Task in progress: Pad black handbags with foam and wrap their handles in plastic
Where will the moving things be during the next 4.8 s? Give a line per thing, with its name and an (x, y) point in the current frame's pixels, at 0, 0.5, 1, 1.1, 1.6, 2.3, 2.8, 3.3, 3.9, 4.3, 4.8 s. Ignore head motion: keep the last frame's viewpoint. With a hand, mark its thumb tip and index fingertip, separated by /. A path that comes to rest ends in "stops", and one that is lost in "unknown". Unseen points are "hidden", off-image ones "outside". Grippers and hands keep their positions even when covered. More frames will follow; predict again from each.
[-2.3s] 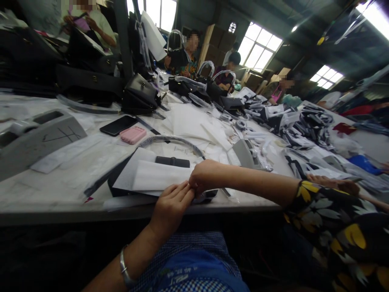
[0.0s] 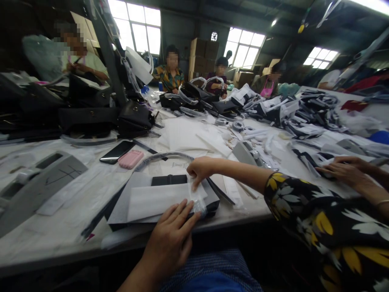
black handbag with white foam padding: (161, 200) (162, 199) (166, 197) (166, 196) (169, 196) (169, 195) (171, 186) (173, 178) (173, 171) stops
left hand: (188, 230)/(201, 213) (188, 231)/(201, 211) (153, 222)/(172, 207) (143, 220)/(163, 204) (145, 222)/(163, 205) (138, 221)/(164, 207) (152, 222)/(161, 204) (154, 205)/(158, 188) (155, 194)/(160, 178) stops
right hand: (193, 190)/(195, 179) (192, 187)/(185, 183) (197, 216)/(186, 202) (200, 212)/(187, 201) (190, 216)/(192, 186) (185, 212)/(175, 200) (182, 200)/(169, 198) (230, 185)/(225, 177) (215, 162)/(215, 164) (223, 154)/(224, 154) (230, 143)/(226, 145)

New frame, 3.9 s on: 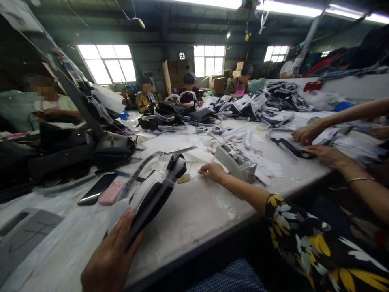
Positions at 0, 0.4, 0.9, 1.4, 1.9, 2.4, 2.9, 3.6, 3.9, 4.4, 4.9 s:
translucent plastic strip: (221, 195) (221, 195) (217, 189) (217, 189) (217, 189) (215, 186) (197, 206) (194, 230) (194, 230) (192, 228) (191, 225)
left hand: (134, 228)/(131, 210) (137, 227)/(134, 210) (137, 228)/(134, 210) (138, 228)/(133, 210) (136, 226)/(130, 208) (138, 226)/(134, 207) (135, 224)/(129, 207) (142, 225)/(140, 208) (147, 217)/(154, 200) (148, 218)/(156, 199) (158, 211)/(157, 194)
right hand: (199, 172)/(200, 173) (203, 162)/(205, 162) (206, 150)/(204, 153) (194, 134)/(196, 135) (206, 170)/(202, 166) (208, 164)/(211, 168) (190, 225)/(182, 224) (198, 182)/(194, 175) (199, 186)/(194, 183) (217, 195)/(214, 201) (214, 192)/(210, 191)

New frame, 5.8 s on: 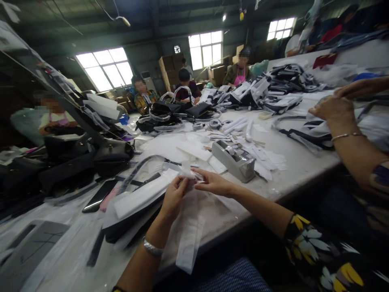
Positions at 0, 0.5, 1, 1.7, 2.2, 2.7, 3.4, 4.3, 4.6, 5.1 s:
black handbag with white foam padding: (143, 203) (143, 203) (143, 203) (143, 203) (143, 203) (143, 203) (143, 203) (151, 197) (146, 197) (134, 196)
translucent plastic strip: (190, 223) (188, 227) (181, 231) outside hidden hidden outside (188, 225) (166, 220) (153, 239)
left hand: (190, 178)/(192, 178) (176, 171)/(177, 173) (173, 185)/(176, 187) outside unknown
right hand: (194, 186)/(188, 170) (195, 174)/(193, 176) (182, 190)/(180, 180) outside outside outside outside (180, 210)/(176, 211) (163, 204)/(163, 201) (154, 205)/(150, 210)

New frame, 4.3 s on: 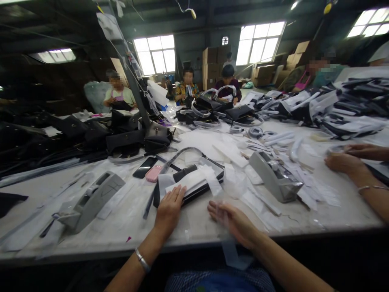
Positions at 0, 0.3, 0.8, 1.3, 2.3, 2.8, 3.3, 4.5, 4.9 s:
black handbag with white foam padding: (190, 183) (187, 182) (180, 178) (175, 170) (199, 210) (200, 208) (198, 211) (205, 201) (202, 204)
translucent plastic strip: (224, 219) (203, 207) (198, 219) (206, 235) (209, 252) (178, 178) (175, 192) (189, 205) (205, 237)
left hand: (179, 199)/(185, 188) (179, 199)/(184, 186) (168, 200)/(165, 185) (162, 198)/(156, 182) (196, 235)/(207, 224) (197, 234)/(207, 222) (197, 234)/(206, 221) (193, 234)/(197, 221) (191, 233)/(199, 221)
right hand: (218, 204)/(213, 204) (203, 194)/(202, 191) (200, 192)/(196, 195) (190, 202)/(190, 190) (177, 177)/(181, 177) (172, 174)/(177, 173) (174, 178)/(171, 177) (204, 251)/(197, 247) (187, 198)/(184, 192)

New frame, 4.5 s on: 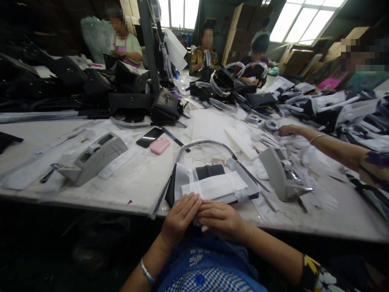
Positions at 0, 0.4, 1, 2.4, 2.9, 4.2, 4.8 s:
translucent plastic strip: (196, 185) (205, 217) (206, 221) (206, 223) (208, 233) (201, 196) (200, 195)
right hand: (206, 230)/(199, 225) (192, 178)/(189, 171) (217, 230)/(208, 219) (219, 231)/(210, 231) (219, 245)/(210, 243) (200, 187)/(195, 179) (197, 185)/(192, 172)

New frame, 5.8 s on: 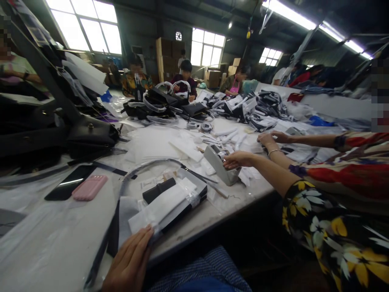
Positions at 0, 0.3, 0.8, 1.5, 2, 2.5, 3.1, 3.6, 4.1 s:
black handbag with white foam padding: (163, 207) (163, 207) (163, 209) (161, 209) (154, 211) (153, 212) (158, 210) (157, 214) (159, 214)
right hand: (221, 158)/(225, 162) (236, 151)/(236, 158) (240, 176)/(240, 180) (180, 234)/(180, 230) (149, 223)/(151, 220) (141, 217)/(145, 199) (145, 215)/(138, 199) (140, 208)/(142, 200) (142, 223)/(129, 194)

